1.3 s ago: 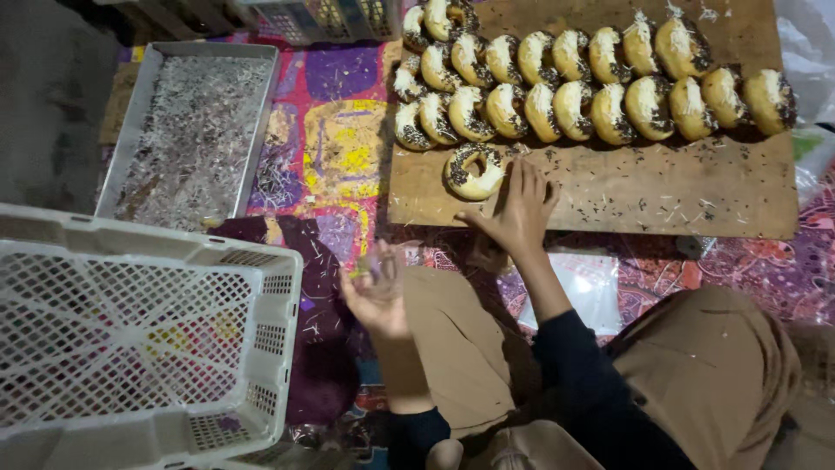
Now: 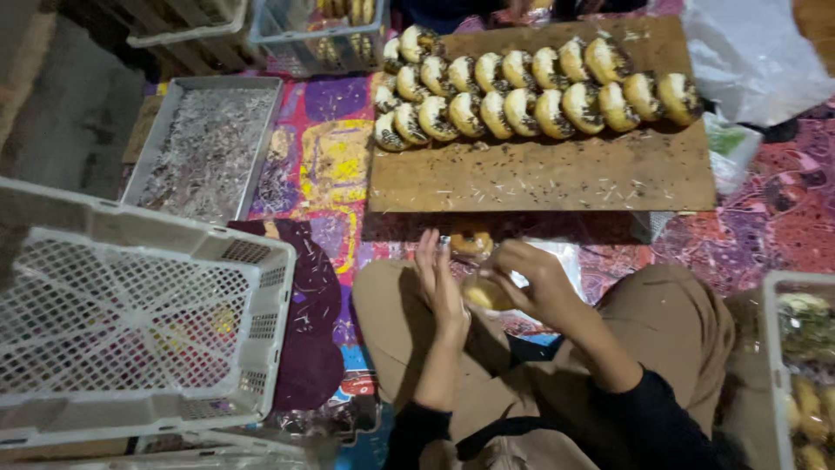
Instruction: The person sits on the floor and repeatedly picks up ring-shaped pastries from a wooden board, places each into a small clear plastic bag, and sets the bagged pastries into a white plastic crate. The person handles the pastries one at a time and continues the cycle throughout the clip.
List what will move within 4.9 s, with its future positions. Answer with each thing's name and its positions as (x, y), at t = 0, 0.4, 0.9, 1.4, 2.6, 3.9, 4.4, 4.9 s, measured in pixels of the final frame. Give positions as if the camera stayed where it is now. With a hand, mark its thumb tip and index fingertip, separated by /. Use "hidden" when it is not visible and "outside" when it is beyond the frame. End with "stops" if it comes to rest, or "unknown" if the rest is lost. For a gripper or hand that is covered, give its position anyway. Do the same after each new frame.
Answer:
ring pastry with chocolate and cheese topping: (484, 292) (531, 334) (441, 263) (448, 320) (469, 232) stops
ring pastry with chocolate and cheese topping: (680, 98) (680, 98) (680, 98) (680, 98) (680, 98) (660, 171) (569, 248) (557, 232)
small clear plastic bag with green print: (484, 289) (528, 329) (441, 264) (448, 320) (469, 233) stops
small clear plastic bag with green print: hidden hidden hidden hidden (546, 258) (488, 205) (513, 224) (530, 222)
left hand: (448, 249)/(448, 235) (506, 301)/(496, 314) (430, 280)/(415, 254) (417, 263)/(420, 275) (567, 264)/(567, 263) (467, 192)/(482, 183) (478, 204)/(490, 190) (482, 214)/(489, 187)
right hand: (490, 273)/(491, 263) (523, 303)/(510, 280) (547, 260)/(554, 236) (462, 274)/(454, 267) (565, 294)/(563, 288) (627, 188)/(726, 159) (574, 274)/(650, 202) (551, 261)/(638, 187)

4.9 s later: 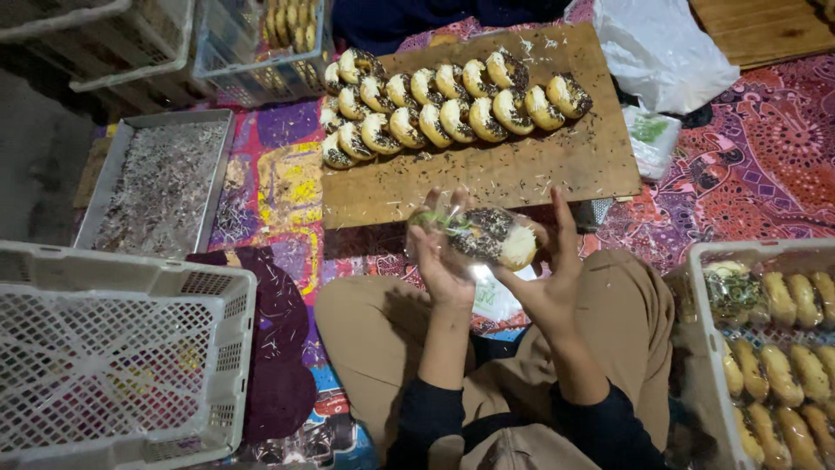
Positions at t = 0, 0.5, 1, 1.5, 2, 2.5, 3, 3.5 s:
ring pastry with chocolate and cheese topping: (493, 239) (467, 246) (516, 315) (508, 327) (453, 289) (410, 347) (373, 324) (424, 255)
small clear plastic bag with green print: (463, 231) (455, 243) (512, 306) (508, 321) (452, 292) (409, 348) (375, 323) (424, 256)
left hand: (416, 227)/(423, 201) (434, 258)/(444, 199) (477, 262)/(485, 250) (499, 302)/(495, 304) (425, 310)/(413, 277) (385, 291)/(389, 304) (348, 339)/(346, 343) (422, 234)/(415, 233)
right hand: (487, 267)/(556, 190) (469, 276)/(557, 191) (510, 280)/(506, 265) (537, 293)/(530, 275) (452, 316)/(489, 257) (485, 342)/(458, 298) (397, 315)/(404, 321) (430, 237)/(443, 235)

